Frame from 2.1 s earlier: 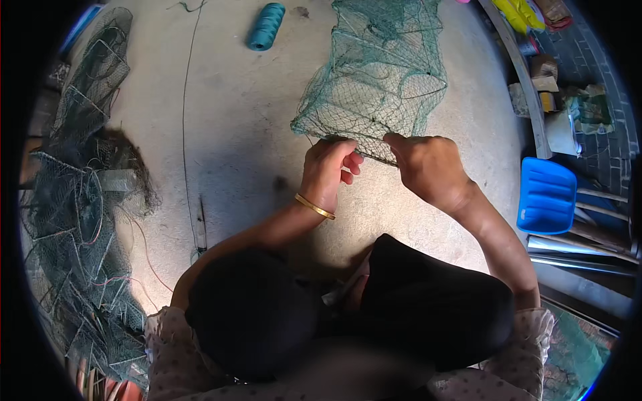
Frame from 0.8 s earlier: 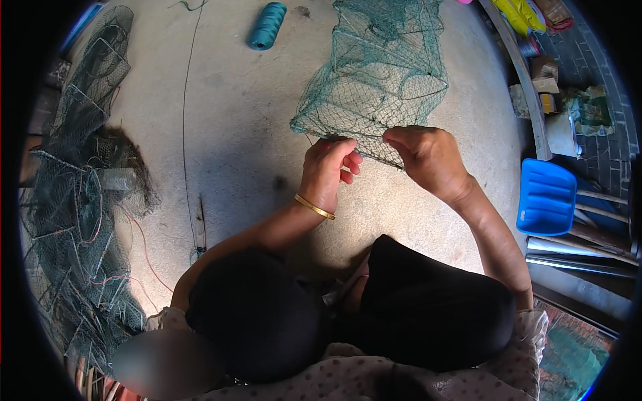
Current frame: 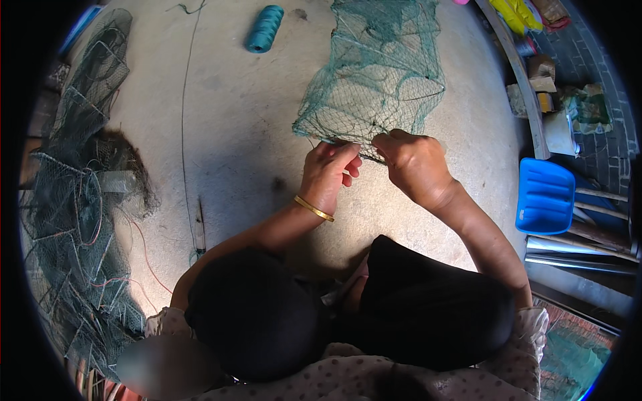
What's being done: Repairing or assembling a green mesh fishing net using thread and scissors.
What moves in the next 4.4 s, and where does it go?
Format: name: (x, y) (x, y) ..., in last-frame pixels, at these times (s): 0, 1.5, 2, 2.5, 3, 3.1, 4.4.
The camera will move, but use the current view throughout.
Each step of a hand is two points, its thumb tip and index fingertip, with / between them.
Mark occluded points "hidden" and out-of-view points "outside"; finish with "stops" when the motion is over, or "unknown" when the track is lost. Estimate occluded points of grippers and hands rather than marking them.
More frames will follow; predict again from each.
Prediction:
sewing needle with thread: (369, 144) (431, 139) (435, 166) (613, 208) hidden hidden (379, 154)
left hand: (354, 145)/(353, 150) (356, 150)/(353, 155) (357, 150)/(353, 155) (355, 151)/(351, 156) (344, 147)/(336, 150) (341, 146)/(334, 148) (361, 153)/(355, 159)
right hand: (388, 151)/(382, 145) (450, 147)/(448, 142) (451, 167)/(441, 151) (605, 191)/(583, 195) (556, 312)/(554, 317) (559, 318)/(555, 323) (382, 163)/(384, 164)

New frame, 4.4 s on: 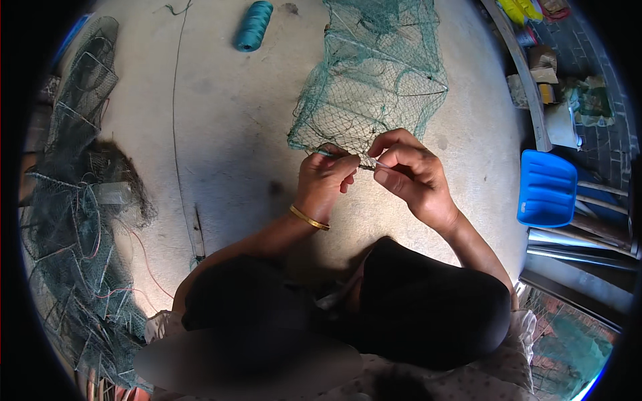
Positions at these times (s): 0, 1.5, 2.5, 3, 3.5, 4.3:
sewing needle with thread: (375, 161) (376, 162) (374, 161) (378, 160) (540, 155) (398, 144)
right hand: (378, 171)/(380, 172) (399, 173)/(390, 162) (389, 165)/(387, 161) (396, 165)/(394, 162) (551, 169)/(544, 159) (422, 152)/(413, 142)

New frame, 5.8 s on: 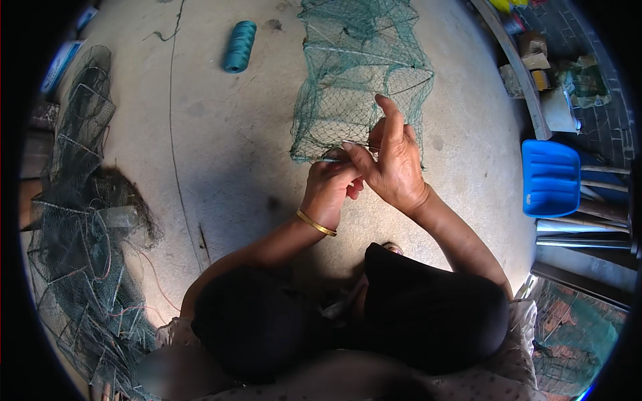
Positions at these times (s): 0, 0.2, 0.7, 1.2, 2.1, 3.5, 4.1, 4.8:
long green mesh net trap: (361, 78) (362, 76) (361, 77) (363, 78) (365, 84) (358, 15) (384, 55) (399, 57)
sewing needle with thread: hidden hidden (358, 155) (376, 150) (404, 143) hidden (501, 212) (423, 196)
left hand: (358, 162)/(361, 167) (359, 162)/(362, 166) (362, 164)/(360, 169) (363, 171)/(359, 173) (360, 171)/(353, 173) (400, 126)/(424, 107) (440, 250)/(424, 234) (381, 115)/(406, 118)
right hand: (354, 148)/(378, 107) (353, 149)/(372, 121) (372, 167)/(375, 155) (367, 162)/(367, 153) (433, 151)/(422, 139) (556, 346)/(554, 343) (495, 225)/(486, 224) (421, 195)/(419, 195)

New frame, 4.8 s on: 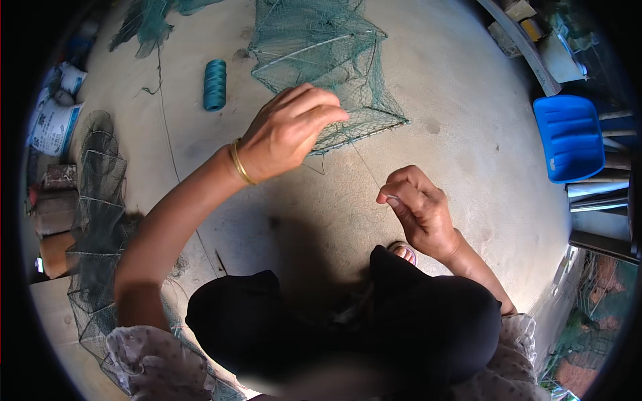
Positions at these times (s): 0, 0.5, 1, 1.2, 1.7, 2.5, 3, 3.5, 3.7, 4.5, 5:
long green mesh net trap: (323, 60) (322, 59) (308, 40) (296, 23) (293, 40) (355, 76) (337, 0) (295, 7) outside (320, 16) (324, 26)
black-handled scissors: hidden hidden hidden hidden hidden hidden hidden hidden hidden (351, 41) (432, 74)
left hand: (318, 126)/(342, 122) (335, 116)/(345, 115) (335, 145)/(351, 137) (338, 160)/(346, 150) (339, 158)/(339, 148) (343, 148)/(353, 143) (357, 154)/(364, 144) (331, 159)/(336, 149) (318, 168)/(321, 161) (287, 141)/(288, 159) (266, 136)/(272, 152)
right hand: (387, 197)/(385, 197) (354, 193)/(352, 200) (351, 211)/(348, 207) (362, 208)/(360, 207) (455, 160)/(450, 171) (464, 231)/(466, 221) (382, 274)/(392, 271) (427, 296)/(432, 292) (422, 271)/(424, 268) (361, 42)/(358, 38) (455, 82)/(455, 82)

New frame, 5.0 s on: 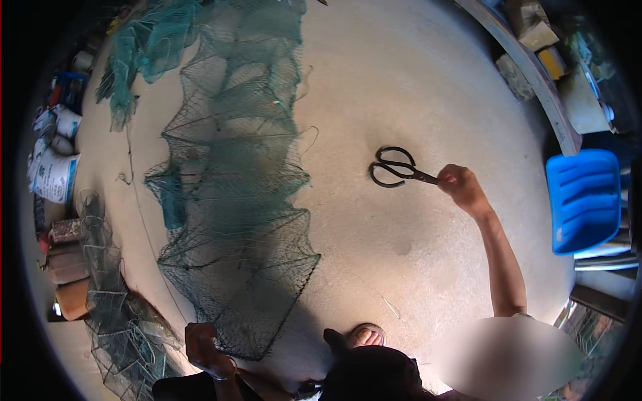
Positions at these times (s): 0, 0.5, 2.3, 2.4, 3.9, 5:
long green mesh net trap: (239, 165) (237, 152) (277, 162) (277, 163) (272, 52) (272, 52)
black-handled scissors: (409, 171) (445, 224) (268, 367) (267, 367) (437, 272) (439, 267)
left hand: (200, 332)/(211, 333) (202, 335)/(214, 329) (257, 382)/(253, 382) (257, 383)/(254, 382) (224, 341)/(241, 340) (249, 331)/(262, 332)
right hand: (439, 181)/(440, 180) (437, 199)/(438, 189) (270, 376)/(278, 371) (270, 376)/(277, 372) (416, 294)/(422, 283) (452, 272)/(458, 267)

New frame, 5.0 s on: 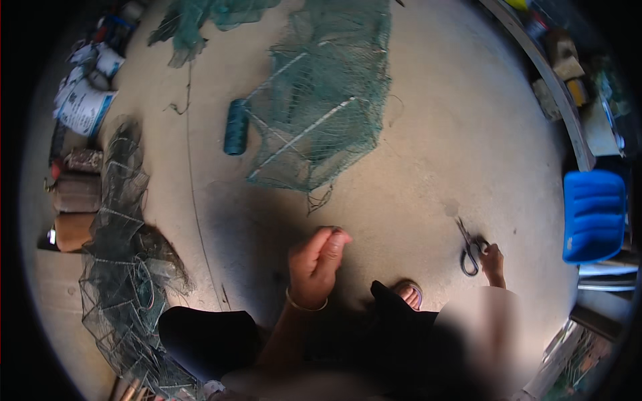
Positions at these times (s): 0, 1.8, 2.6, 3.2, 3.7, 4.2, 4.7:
black-handled scissors: (469, 248) outside (62, 111) (114, 18) (87, 39) (97, 58) (140, 99)
left hand: (336, 235)/(345, 241) outside (37, 177)/(36, 180) (82, 40)/(81, 42) (104, 21)/(101, 26) (117, 35)/(118, 37) (136, 54)/(136, 54)
right hand: (481, 253)/(486, 250) outside (46, 134)/(43, 134) (98, 32)/(94, 34) (82, 43)/(80, 45) (94, 62)/(91, 64) (135, 104)/(131, 105)

